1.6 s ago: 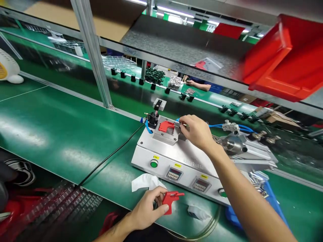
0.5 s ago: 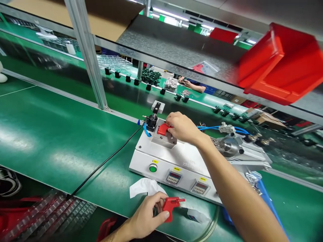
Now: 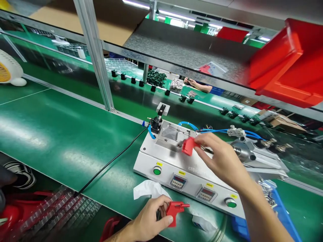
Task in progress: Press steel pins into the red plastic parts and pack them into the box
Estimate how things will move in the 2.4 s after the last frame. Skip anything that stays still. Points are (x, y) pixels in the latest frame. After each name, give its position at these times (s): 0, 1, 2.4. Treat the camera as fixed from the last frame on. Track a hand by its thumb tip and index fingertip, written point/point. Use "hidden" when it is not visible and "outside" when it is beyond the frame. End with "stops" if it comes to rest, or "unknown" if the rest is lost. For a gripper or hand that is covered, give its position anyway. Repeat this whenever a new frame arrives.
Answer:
red plastic part: (189, 145) (201, 166) (201, 166)
red plastic part: (174, 210) (169, 130) (161, 131)
left hand: (173, 219)/(173, 209) (168, 136)/(167, 134) outside/(202, 223)
right hand: (196, 142)/(192, 143) (250, 225)/(245, 216) (217, 230)/(211, 223)

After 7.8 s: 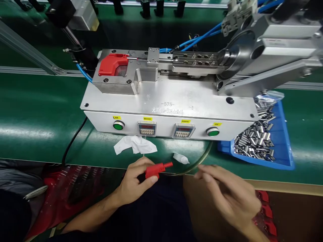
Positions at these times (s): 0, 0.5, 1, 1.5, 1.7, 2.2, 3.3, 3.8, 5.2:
red plastic part: (154, 171) (153, 162) (155, 163) (156, 165) (156, 165) (157, 165) (157, 165) (153, 164) (151, 161)
white glue bottle: (181, 159) (182, 160) (192, 159) (197, 162) (197, 162) (197, 162) (193, 164) (198, 156) (184, 156)
left hand: (158, 174)/(161, 171) (157, 165)/(159, 161) (157, 166)/(162, 162) (159, 168)/(163, 166) (158, 168)/(163, 165) (159, 168)/(163, 165) (159, 168)/(164, 165) (156, 163)/(160, 165) (152, 162)/(157, 157)
right hand: (202, 170)/(194, 167) (180, 160)/(175, 156) (189, 160)/(188, 156) (191, 160)/(194, 163) (191, 159)/(194, 163) (192, 159)/(193, 163) (188, 162)/(191, 165) (198, 159)/(193, 152) (237, 134)/(239, 135)

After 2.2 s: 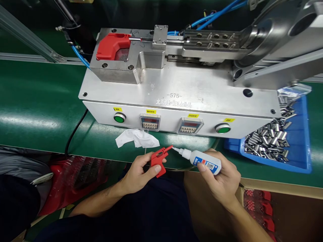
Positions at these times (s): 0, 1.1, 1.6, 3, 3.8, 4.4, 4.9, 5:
red plastic part: (111, 45) (111, 45) (111, 45) (111, 45) (111, 45) (111, 45) (111, 45) (107, 39)
red plastic part: (159, 161) (160, 161) (156, 159) (154, 156) (155, 154) (156, 150) stops
white glue bottle: (203, 160) (199, 162) (205, 154) (189, 153) stops
steel pin: hidden hidden hidden hidden outside (136, 29) hidden hidden
left hand: (161, 165)/(166, 161) (161, 164)/(166, 161) (158, 159)/(163, 161) (154, 157)/(159, 152) (155, 157)/(162, 153) stops
right hand: (198, 157)/(199, 161) (194, 160)/(196, 163) (206, 157)/(200, 149) (248, 132)/(251, 133) outside/(313, 134) (143, 20)/(137, 32) (130, 6)/(124, 13) (122, 26)/(118, 32)

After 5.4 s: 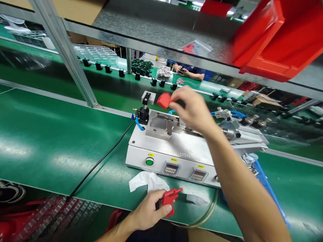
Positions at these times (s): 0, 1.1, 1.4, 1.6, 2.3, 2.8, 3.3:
red plastic part: (165, 100) (199, 155) stops
red plastic part: (170, 199) (160, 118) (162, 120) (165, 119) (157, 123) stops
left hand: (172, 204)/(173, 203) (162, 120)/(164, 114) (164, 122)/(164, 118) (165, 122)/(162, 120) (154, 153)/(160, 147) (151, 162)/(154, 161) (180, 168)/(182, 165)
right hand: (171, 103)/(170, 105) (227, 199)/(223, 198) (225, 198)/(223, 199) (225, 196)/(223, 198) (221, 192)/(223, 180) (222, 181)/(221, 180) (220, 196)/(223, 180)

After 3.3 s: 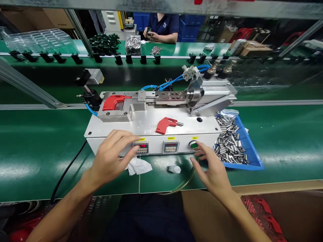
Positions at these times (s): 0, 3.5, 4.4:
red plastic part: hidden (275, 188) (153, 181)
right hand: (193, 157)/(194, 141) (283, 206)/(293, 214) (172, 171)/(171, 168)

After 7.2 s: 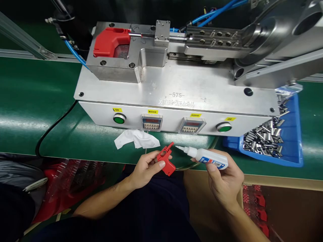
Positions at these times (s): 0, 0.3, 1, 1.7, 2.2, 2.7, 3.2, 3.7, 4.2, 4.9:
red plastic part: (166, 159) (166, 160) (166, 160) (166, 160) (164, 164) (159, 161) (159, 160) (162, 159) stops
white glue bottle: (208, 157) (206, 157) (204, 157) (210, 153) (190, 155) (193, 153) stops
steel pin: hidden hidden hidden hidden hidden hidden (301, 134) outside (157, 6) (143, 22)
left hand: (166, 160)/(170, 157) (166, 161)/(170, 156) (166, 162)/(171, 157) (166, 161)/(171, 157) (164, 164)/(168, 159) (160, 159)/(163, 154) (160, 160)/(163, 156) (160, 159)/(168, 156) (159, 162)/(170, 157) (157, 163)/(171, 157)
right hand: (205, 159)/(203, 152) (202, 160)/(201, 152) (200, 157)/(199, 152) (208, 158)/(203, 150) (190, 155)/(186, 149) (271, 143)/(261, 139) (301, 131)/(289, 133) unknown

